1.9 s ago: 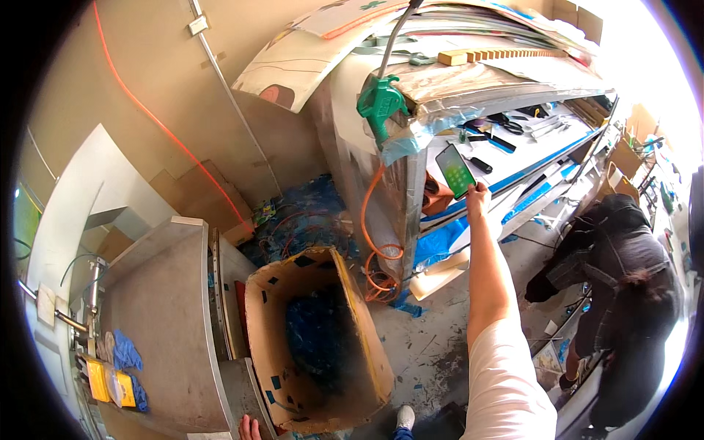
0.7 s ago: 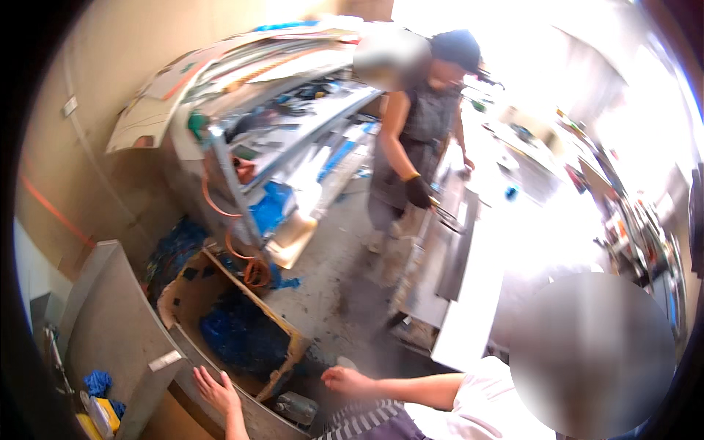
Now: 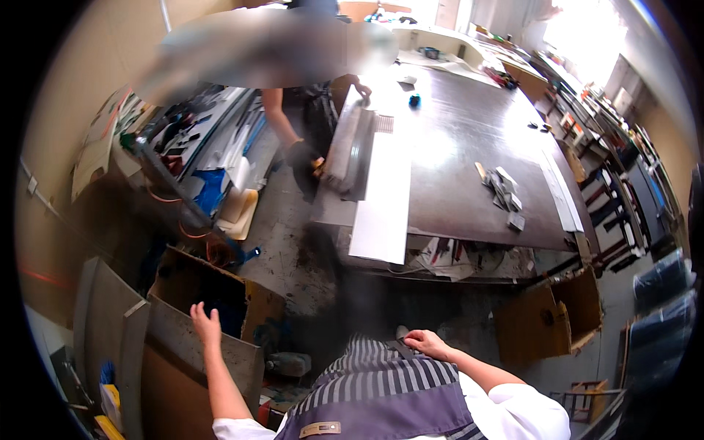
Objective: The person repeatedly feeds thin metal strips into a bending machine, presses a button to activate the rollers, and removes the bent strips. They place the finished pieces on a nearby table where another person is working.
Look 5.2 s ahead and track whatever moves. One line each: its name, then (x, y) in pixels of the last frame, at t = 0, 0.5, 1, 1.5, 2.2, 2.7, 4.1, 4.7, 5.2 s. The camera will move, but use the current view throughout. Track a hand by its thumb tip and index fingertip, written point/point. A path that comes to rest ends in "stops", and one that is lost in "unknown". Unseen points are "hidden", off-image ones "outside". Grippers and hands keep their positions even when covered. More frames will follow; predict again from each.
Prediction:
thin metal rod with black strip: (359, 154) (359, 154) (359, 154) (359, 154) (359, 154) (359, 154) (359, 154) (421, 221) (454, 256)
left hand: (213, 311)/(200, 303) (388, 340)/(387, 326) (464, 314)/(461, 304) (462, 237)/(458, 223) (454, 222)/(448, 208) (454, 223)/(448, 210) (452, 325)/(453, 317) (416, 269)/(412, 268) (477, 377)/(476, 371)
right hand: (405, 342)/(404, 341) (452, 317)/(450, 317) (525, 239)/(531, 233) (531, 228)/(537, 224) (534, 224)/(539, 221) (536, 223)/(540, 219) (458, 365)/(458, 363) (445, 325)/(445, 317) (461, 302)/(465, 300)

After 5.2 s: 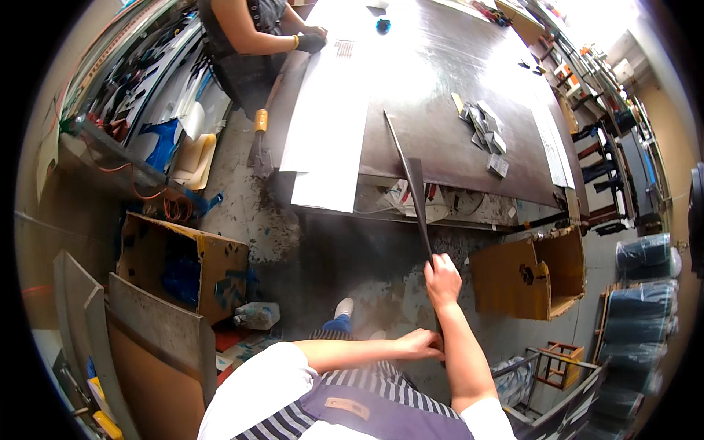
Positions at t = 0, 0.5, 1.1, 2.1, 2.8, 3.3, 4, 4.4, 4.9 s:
thin metal rod with black strip: (419, 209) (350, 315) (274, 427) outside (168, 436) outside stops
left hand: (440, 355)/(441, 346) (299, 320)/(299, 300) outside outside outside outside outside outside outside
right hand: (428, 264)/(432, 261) (445, 365)/(443, 357) (332, 420)/(313, 413) outside (154, 407)/(154, 403) outside outside outside (269, 429)/(265, 422)

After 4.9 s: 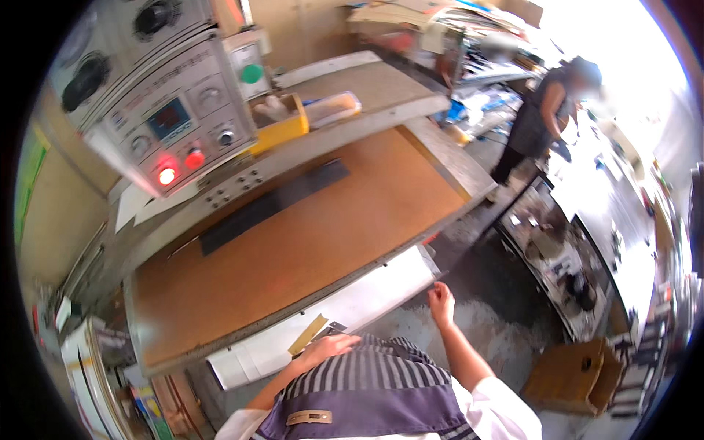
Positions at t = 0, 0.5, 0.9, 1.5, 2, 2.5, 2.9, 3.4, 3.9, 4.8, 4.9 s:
thin metal rod with black strip: hidden hidden hidden hidden hidden hidden (585, 219) (585, 219) (585, 219) (562, 287) (557, 291)
left hand: (350, 350)/(356, 337) (363, 345)/(366, 330) (355, 352)/(352, 335) (369, 353)/(369, 341) (406, 353)/(412, 342) (449, 354)/(456, 347) (503, 324)/(508, 318) (507, 296)/(503, 293) (568, 239)/(562, 244) (549, 287)/(555, 279) (545, 281)/(554, 270)
right hand: (430, 293)/(434, 284) (390, 313)/(389, 300) (272, 99)/(256, 70) (412, 330)/(404, 327) (471, 369)/(473, 367) (454, 394)/(455, 391) (488, 400)/(485, 400) (494, 398)/(492, 397) (529, 346)/(529, 345) (568, 334)/(571, 329) (566, 342)/(569, 335)

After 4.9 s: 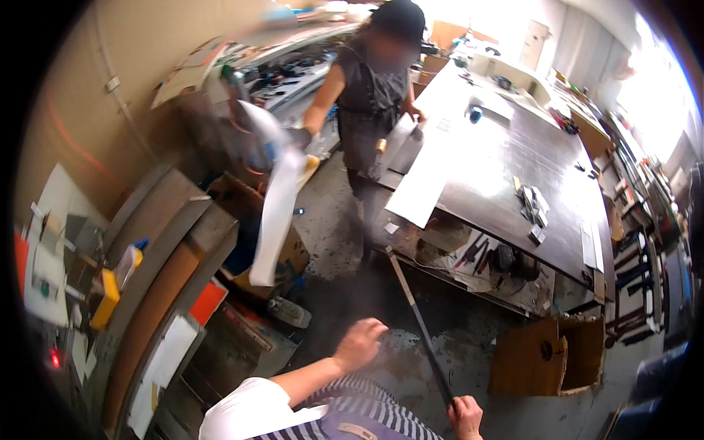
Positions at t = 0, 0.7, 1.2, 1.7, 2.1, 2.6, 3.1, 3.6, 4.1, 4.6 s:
thin metal rod with black strip: (111, 361) (111, 361) (111, 361) (111, 361) (111, 361) (111, 361) (111, 361) (111, 361) (123, 381) (131, 398)
thin metal rod with black strip: (425, 335) (291, 429) (176, 428) (137, 431) (125, 428) (125, 411) (126, 368) (121, 354) (102, 356) (102, 356)
left hand: (379, 348)/(387, 332) (228, 437)/(219, 436) outside outside outside outside (124, 405)/(123, 404) (118, 391)/(115, 387) (143, 415)/(131, 409) (148, 412)/(137, 405)
right hand: (453, 401)/(456, 392) (369, 417)/(356, 407) (241, 397)/(221, 390) (185, 394)/(170, 387) (167, 392)/(156, 386) (164, 379)/(160, 375) (150, 332)/(149, 327) (145, 316)/(146, 314) (156, 355)/(152, 342) (66, 320)/(50, 302)

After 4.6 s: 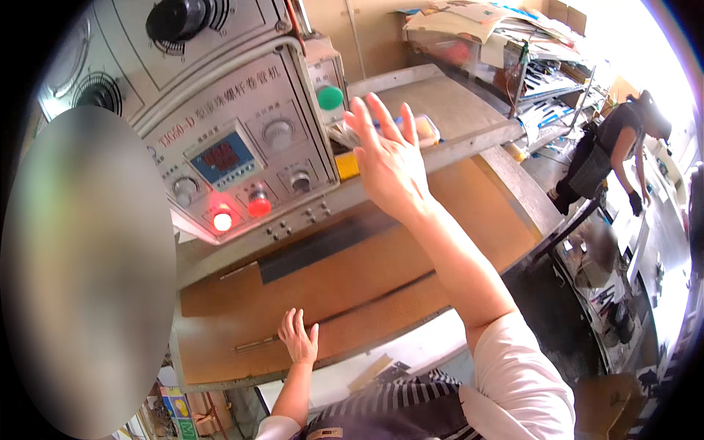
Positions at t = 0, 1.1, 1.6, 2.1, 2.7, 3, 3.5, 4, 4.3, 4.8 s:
thin metal rod with black strip: (352, 308) (647, 265) (638, 324) (646, 288) (651, 276) (651, 276) (651, 276) (651, 276) (651, 276) hidden
thin metal rod with black strip: hidden (636, 256) (636, 256) (636, 256) (639, 270) (634, 282) (604, 353) (568, 363) (523, 352) (407, 348)
left hand: (317, 326)/(302, 312) (637, 362)/(633, 352) (596, 334)/(600, 327) (595, 308)/(593, 305) (615, 301)/(612, 301) (595, 357)/(592, 356) (595, 335)/(603, 332) (552, 356)/(558, 350) (499, 357)/(504, 352) (357, 352)/(356, 347)
right hand: (370, 155)/(363, 108) (561, 374)/(561, 366) (584, 386)/(577, 391) (620, 331)/(621, 332) (624, 304)/(629, 303) (618, 306)/(618, 310) (587, 385)/(590, 383) (569, 384)/(574, 372) (577, 356)/(584, 342) (520, 332)/(519, 319)

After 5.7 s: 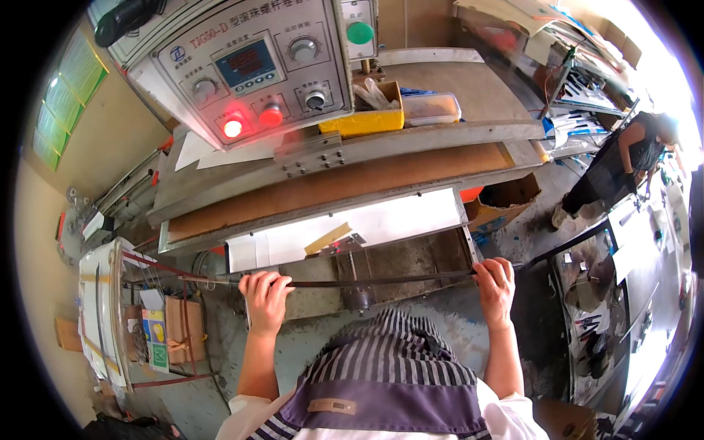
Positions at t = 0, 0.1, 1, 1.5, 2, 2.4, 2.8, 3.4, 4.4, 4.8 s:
thin metal rod with black strip: hidden hidden (370, 134) (370, 134) (370, 134) (383, 174) (358, 211) (557, 238) (645, 358) (649, 319)
thin metal rod with black strip: (374, 282) (376, 281) (358, 231) (348, 191) (346, 180) (336, 178) (336, 178) (336, 178) hidden hidden
left hand: (290, 286)/(287, 280) (290, 288)/(287, 282) (286, 244)/(283, 240) (282, 199)/(280, 195) (286, 195)/(274, 184) (317, 265)/(306, 244) (316, 260)/(307, 250) (392, 260)/(382, 277) (580, 355)/(581, 352) (578, 326)/(575, 326)
right hand: (475, 278)/(477, 265) (471, 276)/(472, 264) (417, 213)/(413, 206) (397, 172)/(396, 167) (393, 172)/(398, 159) (401, 205)/(406, 188) (394, 96)/(391, 53) (435, 341)/(445, 320) (549, 397)/(543, 398) (590, 352)/(586, 353)

